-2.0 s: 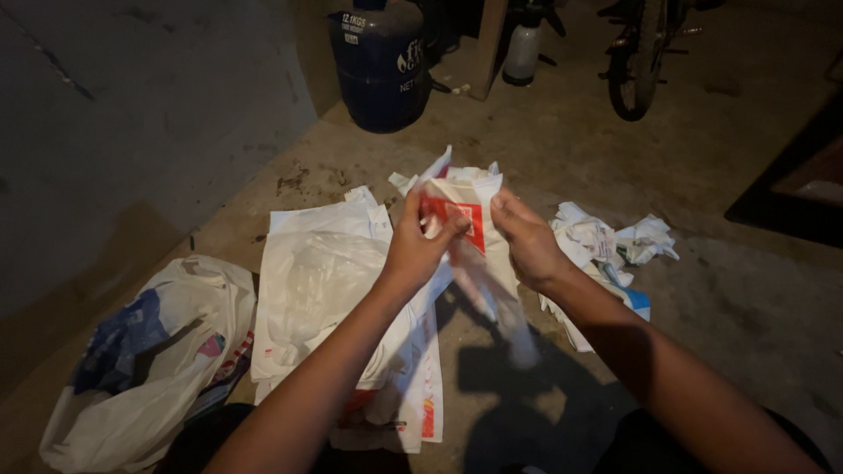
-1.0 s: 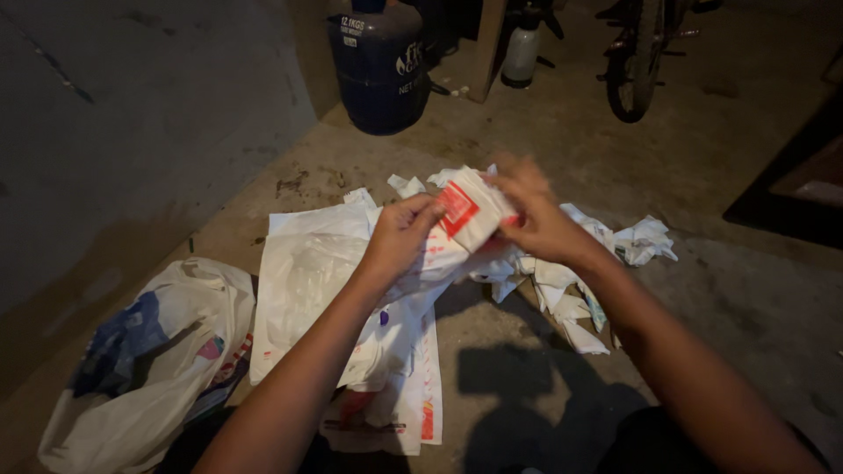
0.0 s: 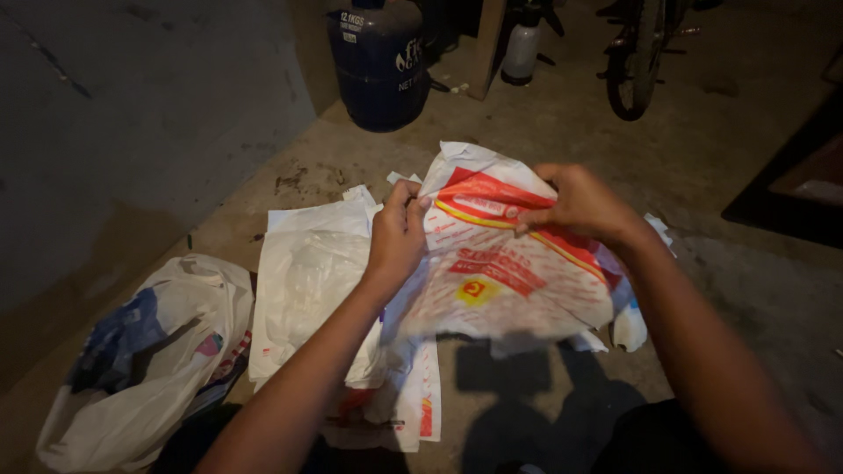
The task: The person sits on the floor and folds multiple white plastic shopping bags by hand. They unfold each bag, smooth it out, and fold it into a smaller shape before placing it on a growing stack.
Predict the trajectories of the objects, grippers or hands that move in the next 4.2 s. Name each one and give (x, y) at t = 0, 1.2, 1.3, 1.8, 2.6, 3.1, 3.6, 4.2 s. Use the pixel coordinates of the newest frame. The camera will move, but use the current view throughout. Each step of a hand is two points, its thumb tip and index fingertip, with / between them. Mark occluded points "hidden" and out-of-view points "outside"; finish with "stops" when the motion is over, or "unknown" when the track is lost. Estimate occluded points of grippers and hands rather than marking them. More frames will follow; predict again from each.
white and red Discounts Center plastic bag: (503, 257) (312, 246) (314, 259) (318, 264) (310, 272) stops
white Nesto plastic bag: hidden (492, 256) (492, 256) (492, 256) (485, 239) (459, 204) (445, 216) (448, 227)
left hand: (423, 196)/(424, 198) (223, 201)/(177, 192) (253, 215)/(218, 200) (367, 273)/(363, 245) (398, 253)/(395, 233) (434, 198)/(435, 182) (440, 216)/(434, 180) (442, 240)/(437, 197)
right hand: (518, 232)/(521, 196) (388, 243)/(383, 241) (382, 255)/(381, 256) (462, 262)/(469, 247) (484, 228)/(488, 221) (472, 220)/(456, 205) (469, 218)/(461, 204) (464, 227)/(454, 206)

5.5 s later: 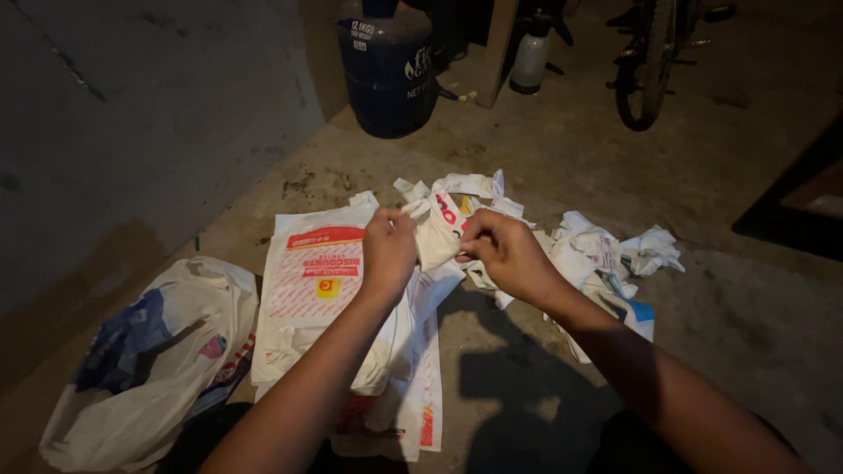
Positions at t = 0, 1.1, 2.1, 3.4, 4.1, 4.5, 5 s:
white Nesto plastic bag: (439, 229) (452, 231) (463, 231) (433, 220) (429, 219) (452, 226) (484, 245)
left hand: (407, 216)/(409, 221) (433, 211)/(444, 212) (398, 189)/(415, 199) (435, 220)/(448, 233) (400, 203)/(429, 207) (404, 226)/(376, 229) (477, 246)/(462, 211)
right hand: (466, 240)/(464, 242) (474, 229)/(472, 206) (520, 214)/(490, 214) (486, 266)/(485, 259) (505, 235)/(499, 210) (532, 197)/(525, 177) (500, 218)/(489, 231)

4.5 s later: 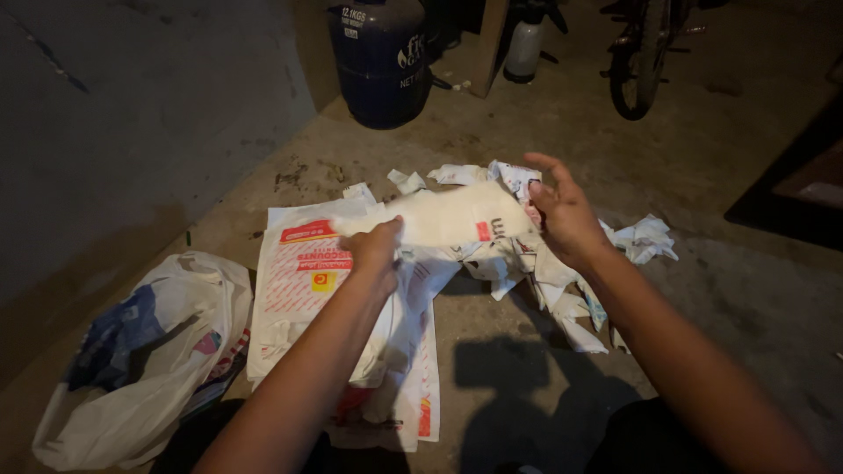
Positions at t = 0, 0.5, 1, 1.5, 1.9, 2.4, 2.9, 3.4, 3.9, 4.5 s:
white Nesto plastic bag: (448, 219) (480, 238) (461, 285) (474, 253) (488, 274) (445, 260) (455, 274) (452, 279) (481, 266) (472, 203)
left hand: (399, 219)/(371, 222) (473, 239)/(458, 203) (472, 232)/(471, 233) (470, 239)/(457, 229) (472, 247)/(474, 195) (432, 200)/(443, 205) (458, 217)/(451, 198) (470, 236)/(461, 210) (487, 253)/(476, 232) (473, 231)/(463, 225)
right hand: (529, 189)/(522, 169) (496, 211)/(485, 224) (482, 217)/(477, 196) (517, 189)/(515, 180) (500, 201)/(488, 194) (476, 236)/(478, 192) (492, 228)/(477, 204) (497, 224)/(486, 217) (511, 196)/(509, 211) (476, 225)/(472, 230)

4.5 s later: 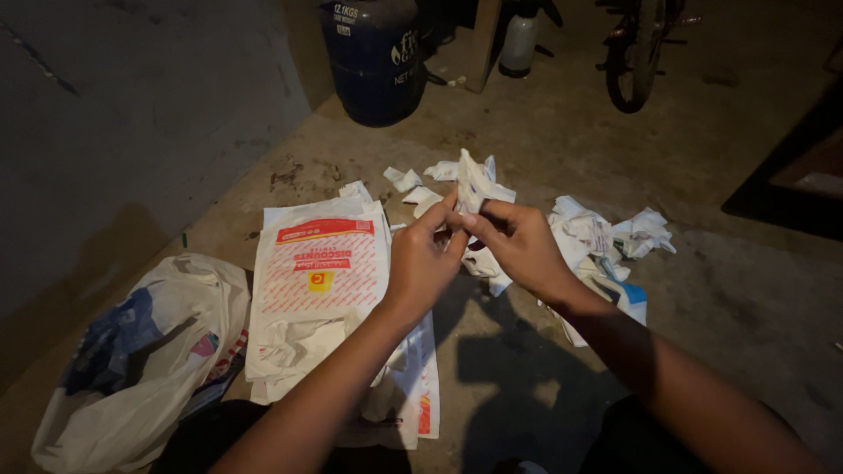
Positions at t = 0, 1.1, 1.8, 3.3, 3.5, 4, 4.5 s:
white Nesto plastic bag: (468, 198) (450, 232) (488, 228) (520, 209) (508, 229) (500, 217) (447, 260)
left hand: (469, 225)/(458, 220) (450, 207)/(446, 214) (394, 172)/(399, 174) (441, 240)/(450, 258) (452, 248)/(493, 256) (385, 202)/(395, 207) (372, 229)/(386, 237)
right hand: (472, 220)/(468, 225) (495, 200)/(481, 212) (593, 145)/(588, 150) (554, 165)/(547, 152) (560, 165)/(532, 160) (616, 138)/(604, 140) (518, 227)/(512, 226)

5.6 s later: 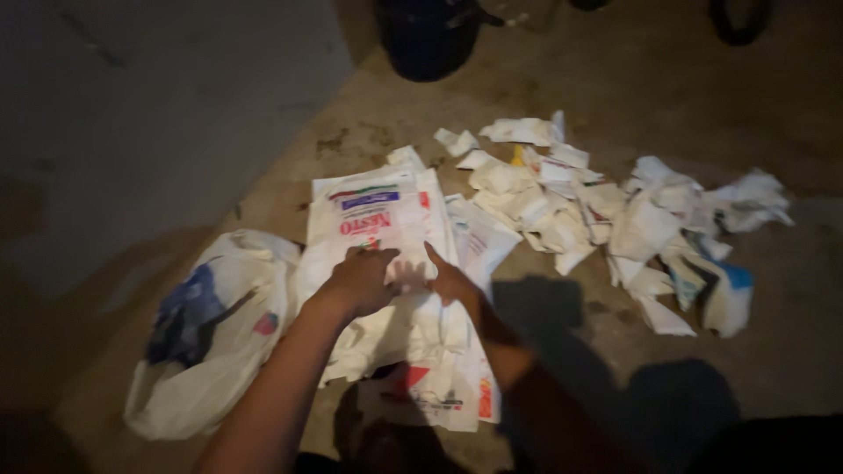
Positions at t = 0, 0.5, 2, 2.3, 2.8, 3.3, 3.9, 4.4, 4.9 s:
plain white plastic bag: (643, 226) (660, 218) (535, 335) (534, 323) (632, 224) (612, 253) (462, 195) (567, 317) (612, 279)
left hand: (400, 290)/(393, 251) (419, 288)/(419, 254) (468, 272)/(475, 244) (467, 270)/(473, 243) (570, 267)/(522, 162) (520, 218)/(498, 158) (417, 169)/(430, 151) (500, 198)/(476, 179) (496, 229)/(508, 199)
right hand: (430, 289)/(432, 249) (610, 237)/(629, 214) (519, 327)/(547, 294) (520, 311)/(537, 285) (602, 144)/(576, 153) (553, 215)/(553, 180) (536, 228)/(522, 201) (527, 245)/(537, 166) (655, 136)/(629, 129)

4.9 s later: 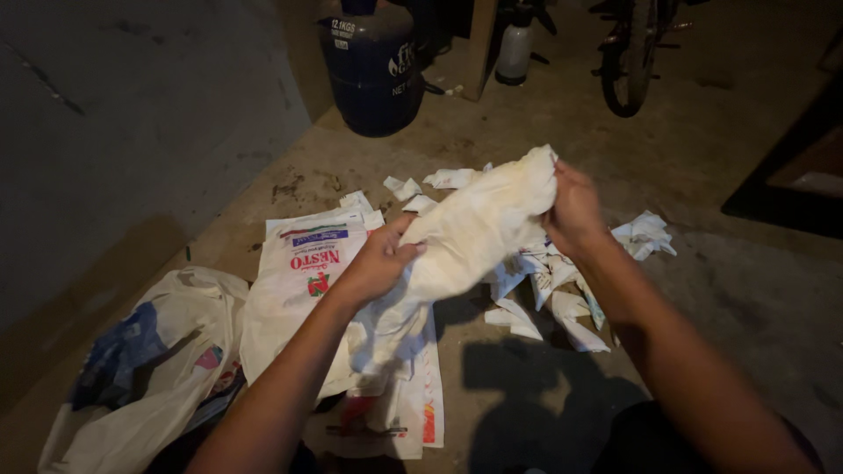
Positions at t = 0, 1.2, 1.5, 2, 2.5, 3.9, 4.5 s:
plain white plastic bag: (464, 237) (459, 263) (476, 230) (475, 234) (482, 244) (477, 284) (541, 248)
left hand: (426, 248)/(434, 223) (421, 204)/(433, 210) (369, 188)/(386, 191) (453, 223)/(429, 201) (431, 209)/(404, 204) (466, 243)/(467, 228) (416, 287)/(411, 266)
right hand: (538, 172)/(520, 168) (499, 194)/(498, 184) (553, 159)/(538, 167) (516, 180)/(491, 182) (575, 158)/(560, 170) (482, 249)/(476, 214) (632, 142)/(647, 139)

